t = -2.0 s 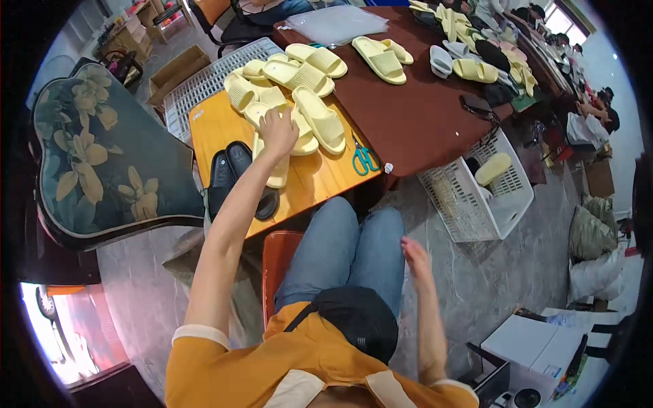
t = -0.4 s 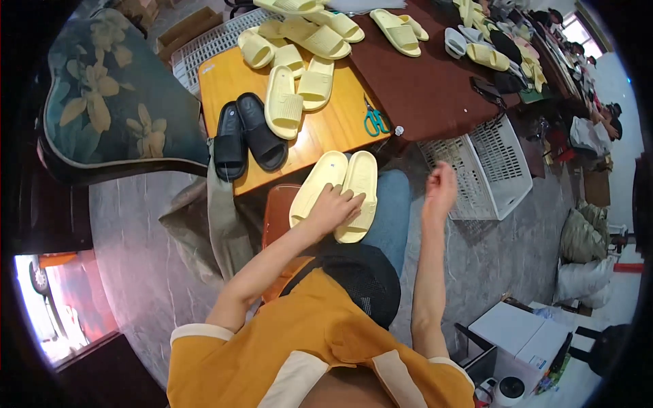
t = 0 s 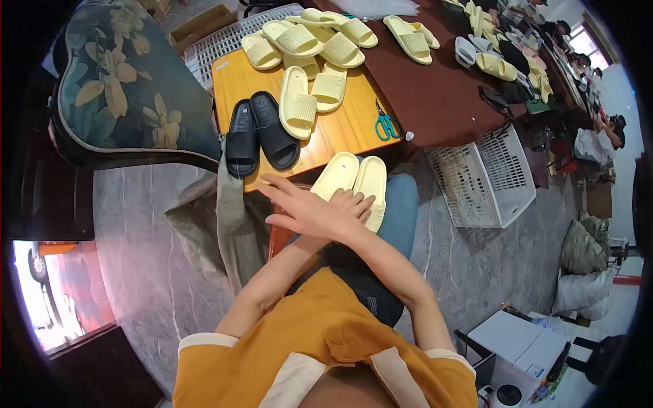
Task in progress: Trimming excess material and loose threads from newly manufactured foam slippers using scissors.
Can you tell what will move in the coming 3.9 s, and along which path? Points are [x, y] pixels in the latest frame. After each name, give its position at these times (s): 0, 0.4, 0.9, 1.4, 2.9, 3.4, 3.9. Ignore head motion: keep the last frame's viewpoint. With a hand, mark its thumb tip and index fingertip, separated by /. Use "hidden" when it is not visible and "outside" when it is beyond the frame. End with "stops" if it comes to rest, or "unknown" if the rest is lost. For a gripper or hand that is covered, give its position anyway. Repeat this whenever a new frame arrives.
pale yellow foam slipper: [335, 180] [325, 194] [323, 196] [328, 191] [322, 194] [309, 193] [340, 224]
pale yellow foam slipper: [371, 190] [368, 214] [371, 211] [370, 199] [364, 193] [400, 206] [379, 244]
left hand: [369, 211]/[373, 198] [370, 212]/[365, 207] [370, 213]/[368, 203] [371, 212]/[371, 202] [313, 228]/[303, 196] [270, 183]/[280, 174] [324, 186]/[336, 187]
right hand: [279, 211]/[270, 183] [347, 168]/[347, 166] [344, 173]/[345, 170] [369, 147]/[369, 148] [375, 219]/[381, 185] [440, 209]/[435, 193] [397, 236]/[388, 221]

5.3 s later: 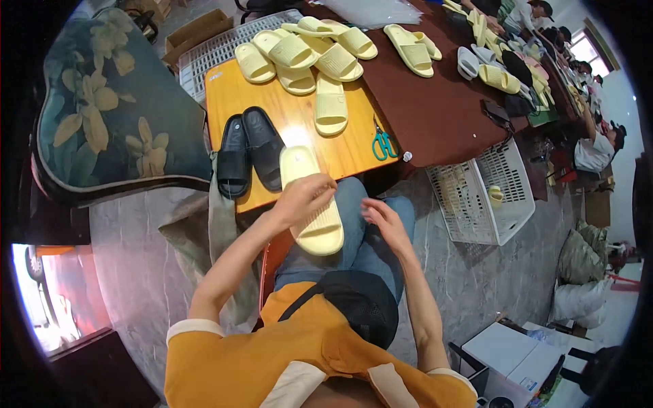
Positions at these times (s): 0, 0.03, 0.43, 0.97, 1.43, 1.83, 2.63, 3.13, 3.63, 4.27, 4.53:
pale yellow foam slipper: [310, 201] [308, 194] [318, 226] [319, 226] [319, 227] [323, 225] [323, 224] [322, 231] [315, 227] stops
pale yellow foam slipper: [331, 104] [331, 104] [331, 104] [331, 104] [331, 104] [331, 104] [331, 104] [331, 104] [331, 104] [328, 101] [327, 118]
left hand: [333, 192]/[334, 188] [331, 191]/[332, 184] [345, 237]/[341, 231] [349, 241]/[343, 235] [349, 239]/[343, 234] [351, 240]/[346, 236] [347, 240]/[345, 235] [350, 242]/[346, 236] [349, 237]/[348, 231] [347, 238]/[346, 234] [345, 239]/[344, 235]
right hand: [370, 211]/[365, 202] [366, 208]/[360, 198] [343, 187]/[338, 178] [339, 195]/[340, 193] [335, 191]/[339, 192] [350, 177]/[352, 176] [412, 162]/[415, 157] [321, 177]/[315, 171] [319, 111]/[325, 87] [329, 145]/[329, 130] [329, 159]/[331, 153]

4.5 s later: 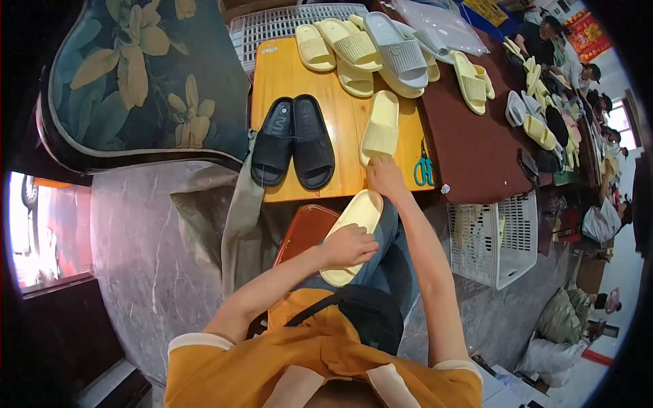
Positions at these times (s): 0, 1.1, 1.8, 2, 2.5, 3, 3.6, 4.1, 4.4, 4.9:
pale yellow foam slipper: [352, 236] [339, 237] [288, 200] [301, 196] [346, 264] [371, 241] [523, 247] hidden hidden hidden
pale yellow foam slipper: [381, 129] [370, 151] [378, 163] [401, 201] [402, 267] [404, 276] [534, 248] hidden hidden hidden
black foam slipper: [272, 142] [272, 142] [272, 142] [272, 142] [272, 142] [272, 142] [278, 162] [368, 228] stops
black foam slipper: [312, 142] [312, 142] [312, 142] [312, 142] [312, 142] [312, 142] [312, 148] [409, 223] [408, 235] [411, 237]
left hand: [371, 255]/[371, 251] [307, 246]/[311, 230] [255, 211]/[254, 193] [256, 197]/[262, 179] [332, 238]/[344, 229] [346, 190]/[355, 178] [307, 153]/[296, 140] [399, 234]/[389, 218] [396, 252]/[390, 237] [395, 255]/[393, 236]
right hand: [370, 169]/[373, 163] [381, 187]/[389, 190] [405, 188]/[412, 186] [443, 223]/[444, 212] [441, 266]/[433, 250] [419, 283]/[422, 270] [480, 271]/[474, 262] [427, 244]/[427, 234] [407, 222]/[406, 215] [379, 194]/[379, 194]

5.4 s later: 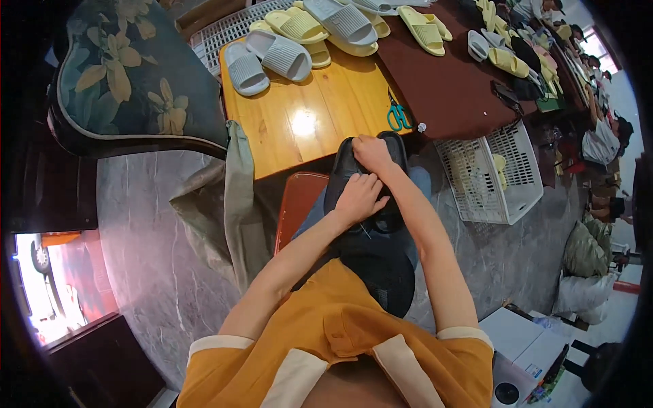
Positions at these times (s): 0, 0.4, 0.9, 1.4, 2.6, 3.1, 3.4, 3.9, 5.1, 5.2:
black foam slipper: [342, 178] [349, 172] [350, 173] [349, 179] [352, 188] [347, 189] [345, 186] [335, 169] [451, 172] [463, 168]
black foam slipper: [392, 168] [395, 184] [397, 185] [394, 188] [392, 187] [387, 188] [389, 188] [437, 185] [470, 209] [477, 202]
light grey foam slipper: [245, 69] [245, 69] [245, 69] [245, 69] [245, 69] [245, 69] [245, 69] [245, 69] [264, 74] [248, 73]
left hand: [386, 199]/[379, 186] [387, 199]/[379, 187] [385, 201]/[378, 189] [375, 177]/[370, 168] [197, 151]/[202, 145] [197, 208]/[194, 201] [324, 212]/[308, 185] [287, 168]/[294, 161] [232, 83]/[228, 76] [234, 79]/[229, 70]
right hand: [356, 147]/[358, 147] [410, 125]/[409, 127] [418, 128]/[421, 128] [389, 181]/[387, 172] [374, 205]/[376, 183] [375, 207]/[377, 181] [379, 224]/[389, 181] [444, 215]/[454, 193] [460, 224]/[454, 214] [476, 222]/[472, 216]

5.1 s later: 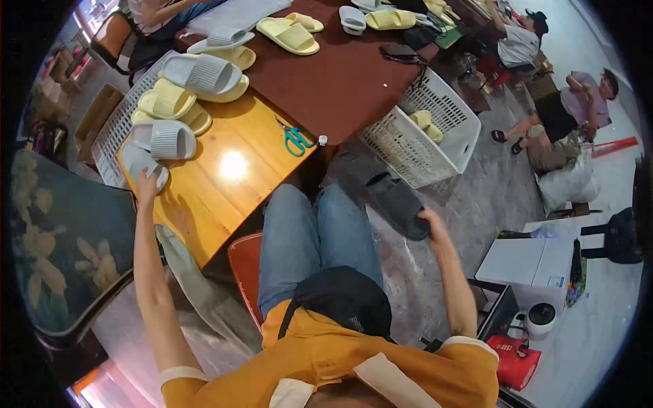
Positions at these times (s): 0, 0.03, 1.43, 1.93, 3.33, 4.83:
black foam slipper: [359, 175] [369, 163] hidden hidden hidden hidden
black foam slipper: [397, 204] [401, 190] hidden hidden hidden hidden
light grey foam slipper: [144, 167] [131, 175] [177, 242] [200, 231] [202, 243] [209, 239]
light grey foam slipper: [164, 140] [164, 140] [218, 206] [249, 205] stops
teal-handled scissors: [294, 138] [294, 138] [279, 163] [300, 228] [290, 262] [260, 152]
left hand: [122, 196]/[116, 189] [122, 190]/[114, 182] [221, 205]/[219, 206] [242, 228]/[232, 214] [243, 260]/[240, 257] [232, 218]/[221, 208]
right hand: [396, 212]/[386, 203] [413, 199]/[405, 193] [286, 169]/[288, 151] [298, 240]/[293, 212] [283, 260]/[286, 262] [260, 226]/[262, 180]

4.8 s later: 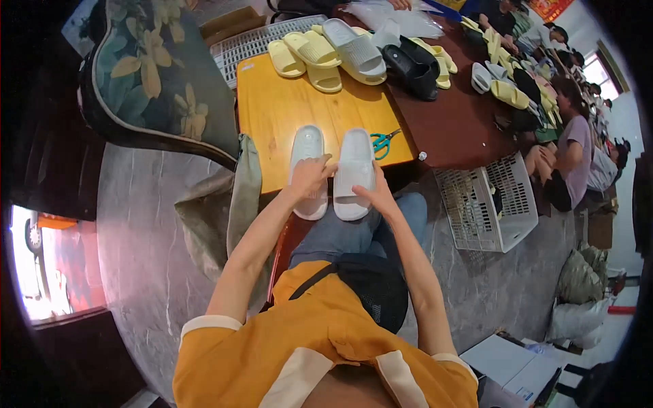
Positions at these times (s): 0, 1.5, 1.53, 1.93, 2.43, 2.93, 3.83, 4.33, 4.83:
light grey foam slipper: [308, 171] [345, 205] [345, 205] [349, 204] [349, 204] [355, 203] [355, 203] [346, 204] [347, 223]
light grey foam slipper: [354, 174] [392, 222] [392, 222] [393, 222] [392, 223] [397, 220] [394, 220] [433, 216] [415, 249]
left hand: [336, 171]/[331, 158] [386, 215]/[383, 203] [386, 215]/[383, 202] [388, 215]/[378, 209] [387, 215]/[382, 205] [389, 215]/[379, 208] [379, 212]/[381, 191] [315, 212]/[318, 199] [315, 202]/[326, 199]
right hand: [353, 191]/[374, 162] [370, 176]/[371, 175] [370, 176]/[370, 175] [379, 169]/[381, 168] [377, 170]/[378, 168] [432, 157]/[434, 160] [390, 239]/[413, 205] [446, 250]/[449, 240] [453, 250]/[448, 234]

